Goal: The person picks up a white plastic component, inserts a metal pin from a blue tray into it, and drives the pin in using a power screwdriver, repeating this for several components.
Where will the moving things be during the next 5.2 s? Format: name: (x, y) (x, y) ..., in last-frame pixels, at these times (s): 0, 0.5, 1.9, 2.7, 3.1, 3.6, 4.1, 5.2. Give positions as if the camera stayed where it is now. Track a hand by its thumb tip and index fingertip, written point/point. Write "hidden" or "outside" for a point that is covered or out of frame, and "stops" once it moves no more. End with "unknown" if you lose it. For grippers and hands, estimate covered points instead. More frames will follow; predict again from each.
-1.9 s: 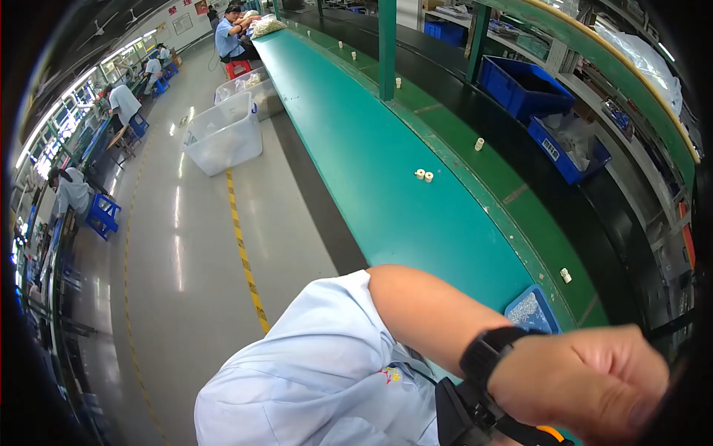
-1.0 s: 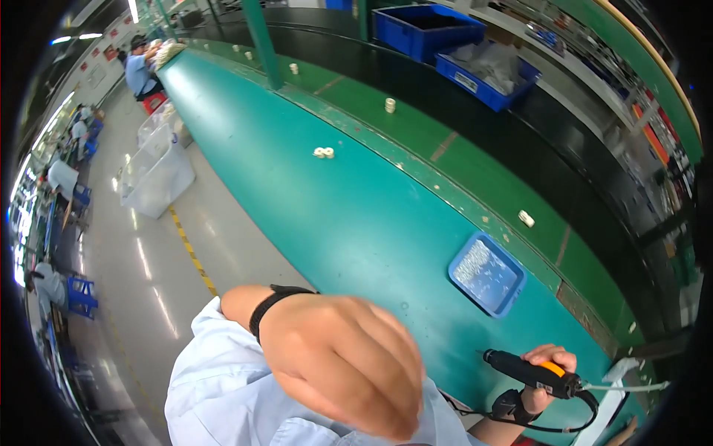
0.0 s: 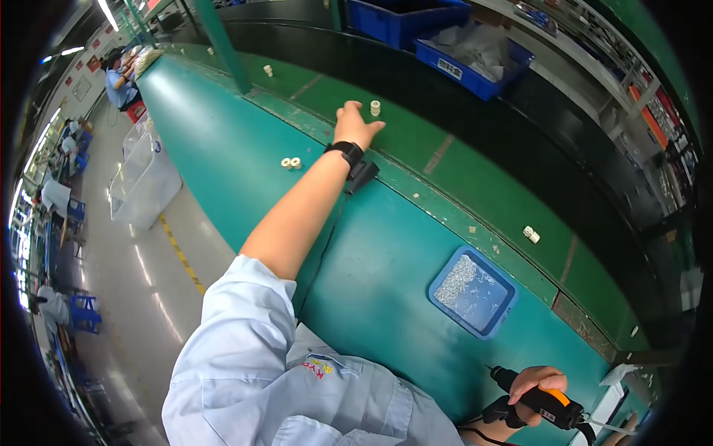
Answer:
black and orange power screwdriver: (543, 400) (544, 394) (564, 341) (530, 395) (518, 396) (508, 383) (505, 369) (548, 363)
white plastic cylindrical component: (375, 108) (400, 115) (441, 337) stops
small metal pin: hidden hidden hidden (468, 346) (456, 349) (447, 344) hidden hidden
left hand: (384, 125)/(361, 104) (402, 120)/(403, 112) (438, 345)/(448, 335) (455, 342)/(462, 338) (452, 349)/(465, 337) (443, 346)/(449, 334) (445, 346)/(449, 336) (476, 320)/(490, 308)
right hand: (527, 424)/(546, 381) (523, 418)/(544, 379) (559, 317)/(557, 308) (549, 424)/(554, 384) (513, 421)/(543, 388) (510, 385)/(520, 355) (495, 356)/(501, 343) (562, 357)/(564, 336)

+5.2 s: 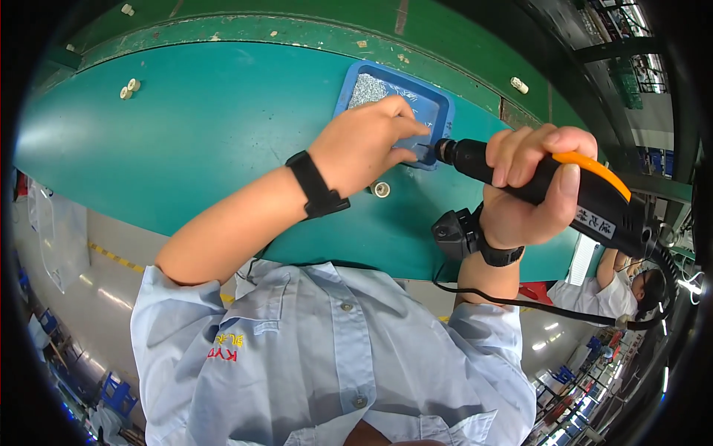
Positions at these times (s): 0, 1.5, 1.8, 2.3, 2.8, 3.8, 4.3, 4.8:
black and orange power screwdriver: (551, 184) (527, 250) (511, 238) (489, 224) (476, 215) (540, 207) (541, 206) (555, 209)
white plastic cylindrical component: (381, 190) (381, 190) (378, 191) (381, 193) (382, 190) outside stops
white plastic cylindrical component: (128, 10) hidden hidden hidden hidden hidden outside (362, 169)
small metal pin: (418, 145) (394, 214) (380, 207) hidden hidden hidden hidden hidden
left hand: (409, 152)/(422, 130) (385, 197)/(400, 177) (380, 205)/(385, 186) (382, 205)/(379, 189) (376, 201)/(382, 187) outside outside (362, 181)/(364, 162)
right hand: (572, 170)/(557, 137) (557, 261)/(536, 191) (514, 238)/(502, 184) (469, 214)/(465, 180) (467, 219)/(462, 172) (546, 241)/(552, 181) (545, 245)/(548, 180) (553, 229)/(544, 159)

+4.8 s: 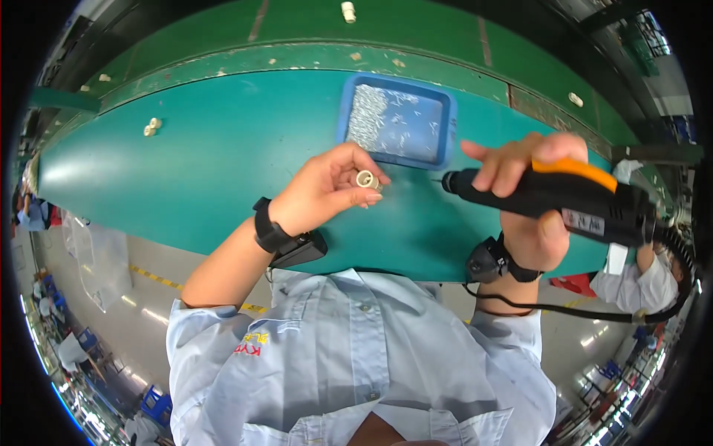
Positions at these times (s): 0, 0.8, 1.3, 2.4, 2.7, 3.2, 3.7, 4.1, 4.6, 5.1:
black and orange power screwdriver: (555, 198) (547, 166) (537, 169) (496, 288) (484, 279) (482, 280) (486, 234) (470, 202) (450, 183) (441, 189)
white plastic cylindrical component: (367, 180) (378, 189) (378, 189) (378, 189) (378, 189) (378, 189) (378, 191) (381, 191) stops
small metal pin: hidden hidden hidden (378, 229) (377, 229) (376, 230) (352, 209) (343, 200) hidden hidden
left hand: (371, 191)/(372, 173) (391, 201)/(385, 174) (386, 198)/(382, 189) (389, 228)/(387, 219) (397, 241)/(392, 224) (392, 231)/(384, 221) (387, 208)/(387, 182) (388, 203)/(381, 187) stops
right hand: (552, 222)/(538, 143) (527, 134)/(520, 115) (522, 136)/(513, 116) (534, 344)/(537, 274) (511, 330)/(513, 254) (524, 342)/(527, 264) (524, 236)/(493, 174) (473, 177)/(452, 138) (417, 157)/(414, 128) (417, 167)/(417, 142)

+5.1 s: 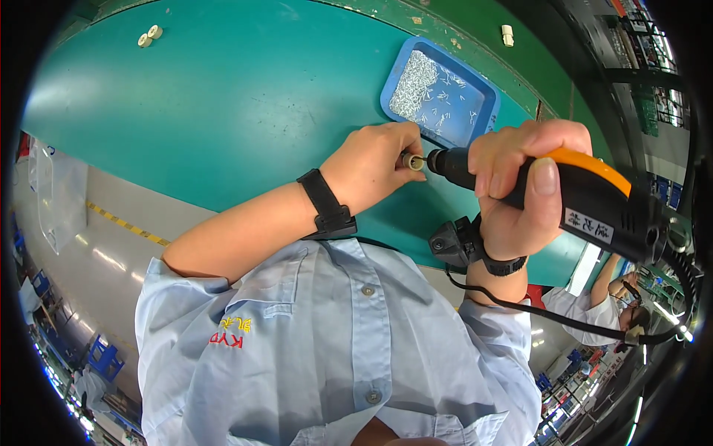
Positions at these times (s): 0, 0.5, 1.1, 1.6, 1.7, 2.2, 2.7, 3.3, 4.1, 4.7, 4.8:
black and orange power screwdriver: (555, 192) (557, 196) (571, 121) (594, 241) (589, 254) (584, 264) (570, 238) (560, 218) (584, 245) (579, 221) (581, 219)
white plastic cylindrical component: (414, 163) (414, 162) (413, 175) (413, 175) (413, 175) (413, 174) (412, 173) (407, 171) (412, 164) outside outside
small metal pin: hidden hidden hidden (458, 159) (455, 173) (447, 185) (443, 184) hidden hidden hidden hidden
left hand: (417, 176)/(409, 156) (417, 175)/(407, 156) (421, 191)/(415, 158) (429, 160)/(437, 148) (424, 168)/(431, 161) (423, 183)/(428, 173) (410, 189)/(421, 166) (403, 183)/(415, 165) (410, 169)/(423, 150) outside outside
right hand: (549, 166)/(532, 136) (566, 186)/(551, 114) (566, 84)/(557, 75) (624, 269)/(618, 211) (621, 289)/(618, 231) (623, 311)/(624, 251) (588, 232)/(573, 178) (546, 190)/(530, 158) (610, 276)/(612, 195) (593, 236)/(586, 194) (593, 234)/(586, 193)

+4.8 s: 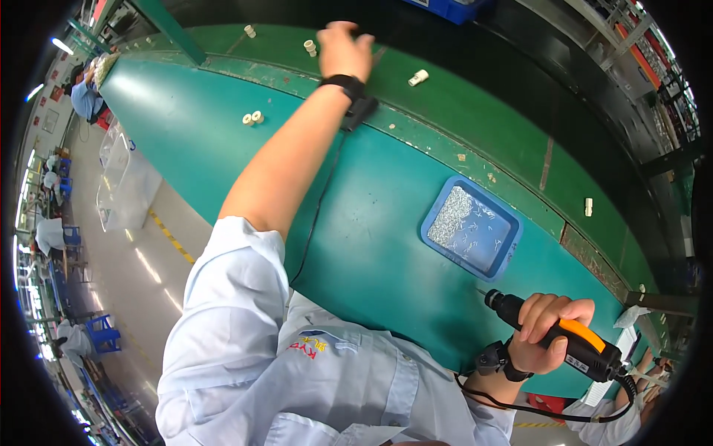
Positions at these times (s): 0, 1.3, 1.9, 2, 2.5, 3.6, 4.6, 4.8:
black and orange power screwdriver: (557, 332) (563, 277) (570, 295) (571, 297) (580, 307) (576, 285) (588, 313) (579, 342)
white plastic cylindrical component: (310, 48) (432, 294) stops
left hand: (370, 39)/(349, 27) (438, 309)/(439, 292) (463, 274)/(469, 249) (473, 266)/(481, 245) (486, 243)/(489, 240) (479, 240)/(489, 231) (495, 236)/(496, 235) (475, 267)/(478, 258)
right hand: (564, 345)/(567, 310) (557, 250)/(552, 235) (591, 281)/(578, 259) (594, 284)/(580, 261) (608, 296)/(598, 266) (582, 252)/(579, 240) (609, 295)/(605, 262) (615, 348)/(619, 298)

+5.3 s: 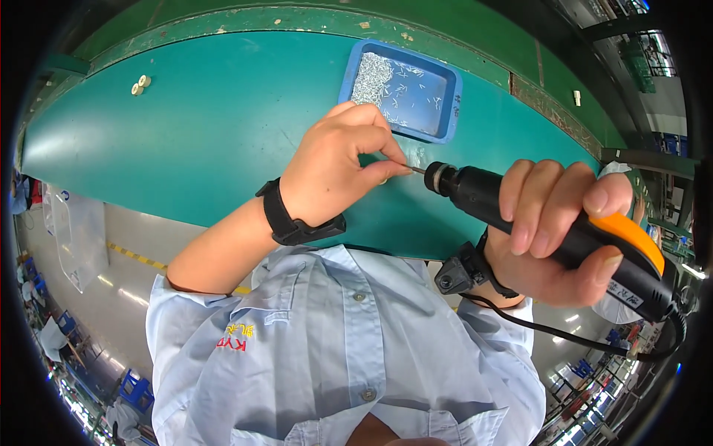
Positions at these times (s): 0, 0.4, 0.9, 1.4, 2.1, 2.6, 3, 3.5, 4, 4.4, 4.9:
black and orange power screwdriver: (555, 226) (537, 209) (504, 193) (515, 200) (482, 182) (472, 164) (532, 103) (556, 209) (544, 223) (529, 197) (513, 177)
small metal pin: (408, 167) (391, 170) (365, 163) (374, 164) hidden hidden hidden hidden hidden hidden hidden
small metal pin: hidden hidden hidden hidden hidden hidden hidden (414, 167) (390, 178) (388, 167) hidden
left hand: (394, 174)/(399, 162) (386, 189)/(392, 165) (392, 187)/(393, 168) (392, 186)/(390, 169) (396, 187)/(392, 169) (395, 187)/(393, 171) (399, 191)/(401, 175) (406, 179)/(415, 159) (404, 190)/(407, 167) (393, 187)/(397, 165) (392, 187)/(396, 166)
right hand: (617, 282)/(603, 204) (588, 246)/(551, 160) (521, 205)/(499, 142) (571, 233)/(534, 168) (470, 175)/(462, 141) (468, 159)/(454, 97) (535, 73)/(517, 59) (621, 254)/(597, 184) (588, 264)/(567, 176) (558, 194)/(525, 143) (487, 149)/(473, 125)

